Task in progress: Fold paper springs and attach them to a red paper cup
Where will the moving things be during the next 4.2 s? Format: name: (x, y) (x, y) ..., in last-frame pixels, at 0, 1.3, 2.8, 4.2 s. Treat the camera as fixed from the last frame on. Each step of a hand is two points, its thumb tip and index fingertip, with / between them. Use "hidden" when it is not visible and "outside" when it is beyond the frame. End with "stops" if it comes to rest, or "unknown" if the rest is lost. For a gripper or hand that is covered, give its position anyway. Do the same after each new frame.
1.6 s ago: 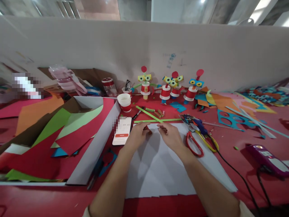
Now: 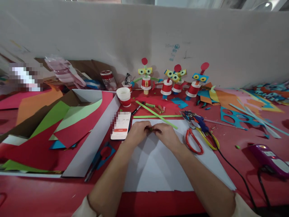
left hand: (146, 129)/(153, 130) (150, 127)/(154, 128) (150, 127)/(152, 124) (157, 122)/(151, 121)
right hand: (156, 130)/(151, 132) (154, 131)/(150, 134) (155, 127)/(154, 123) (158, 126)/(152, 123)

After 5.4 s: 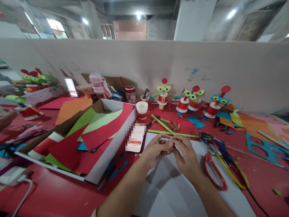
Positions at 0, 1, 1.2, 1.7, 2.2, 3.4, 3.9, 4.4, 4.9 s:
left hand: (175, 143)/(170, 138) (170, 136)/(171, 136) (176, 145)/(171, 137) (175, 143)/(170, 137) (176, 144)/(171, 136) (175, 145)/(174, 137) (173, 140)/(173, 139) (176, 144)/(174, 137) (174, 146)/(173, 136)
right hand: (173, 147)/(167, 142) (176, 147)/(169, 143) (176, 148)/(168, 143) (174, 147)/(168, 143) (176, 147)/(169, 143) (171, 149)/(169, 142) (174, 146)/(170, 143) (172, 147)/(172, 136) (172, 148)/(170, 140)

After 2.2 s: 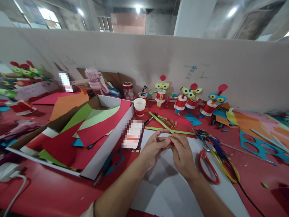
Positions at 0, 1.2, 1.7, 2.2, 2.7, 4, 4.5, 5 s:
right hand: (173, 144)/(166, 139) (168, 145)/(165, 138) (171, 142)/(167, 140) (168, 143)/(168, 133) (168, 144)/(166, 137) (166, 145)/(164, 136) (174, 142)/(166, 138) (169, 143)/(165, 135)

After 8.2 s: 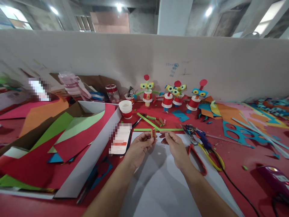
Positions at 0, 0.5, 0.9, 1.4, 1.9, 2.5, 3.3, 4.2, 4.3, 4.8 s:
red and green folded paper spring: (153, 134) (152, 137) (150, 141) (152, 137) (151, 136) (150, 135) hidden (145, 132) (145, 132) (142, 125)
long green paper strips: (156, 127) (156, 127) (156, 127) (156, 127) (156, 127) (156, 127) (155, 127) (150, 119) (150, 116) (159, 110)
left hand: (156, 139)/(153, 135) (155, 142)/(154, 140) (148, 144)/(151, 142) (138, 142)/(144, 134) (153, 142)/(149, 130) (148, 138)/(148, 129) (151, 146)/(151, 144) (147, 142)/(148, 139) (146, 142)/(148, 138) (152, 146)/(155, 135)
right hand: (164, 132)/(159, 134) (162, 138)/(160, 135) (163, 140)/(159, 137) (162, 141)/(159, 138) (161, 143)/(157, 140) (161, 144)/(156, 144) (164, 134)/(163, 130) (161, 123)/(159, 123) (163, 122)/(161, 121) (171, 129)/(168, 128)

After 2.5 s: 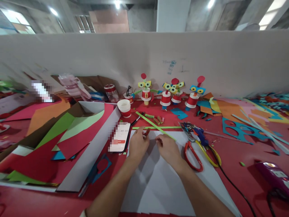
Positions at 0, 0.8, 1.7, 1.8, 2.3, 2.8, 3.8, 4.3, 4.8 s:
red and green folded paper spring: (147, 133) hidden (144, 129) (143, 129) (140, 123) stops
long green paper strips: (155, 125) (152, 124) (148, 117) (147, 114) (154, 108) (179, 111) (128, 127) (115, 122) (100, 121)
left hand: (146, 135)/(145, 127) (148, 143)/(149, 141) (144, 140)/(146, 136) (144, 139)/(145, 136) (149, 143)/(152, 133) (157, 142)/(156, 131) (147, 131)/(147, 134) (122, 121)/(124, 122) (156, 144)/(157, 142)
right hand: (158, 141)/(154, 141) (161, 131)/(161, 128) (159, 121)/(157, 121) (160, 119)/(158, 119) (166, 126)/(164, 125) (167, 129)/(166, 127) (156, 138)/(154, 140) (154, 137)/(154, 135) (152, 148)/(149, 150)

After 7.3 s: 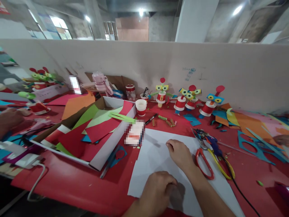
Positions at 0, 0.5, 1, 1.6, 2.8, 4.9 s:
yellow-handled scissors: (218, 160) (218, 160) (218, 160) (218, 160) (213, 155) (214, 158)
left hand: (170, 185)/(180, 189) (170, 184)/(179, 187) (166, 184)/(178, 184) (166, 191)/(180, 187) (165, 174)/(172, 172) (126, 183)/(131, 181)
right hand: (169, 144)/(166, 146) (168, 144)/(165, 146) (168, 145)/(165, 146) (168, 145)/(165, 146) (213, 152)/(211, 150) (175, 161)/(171, 153)

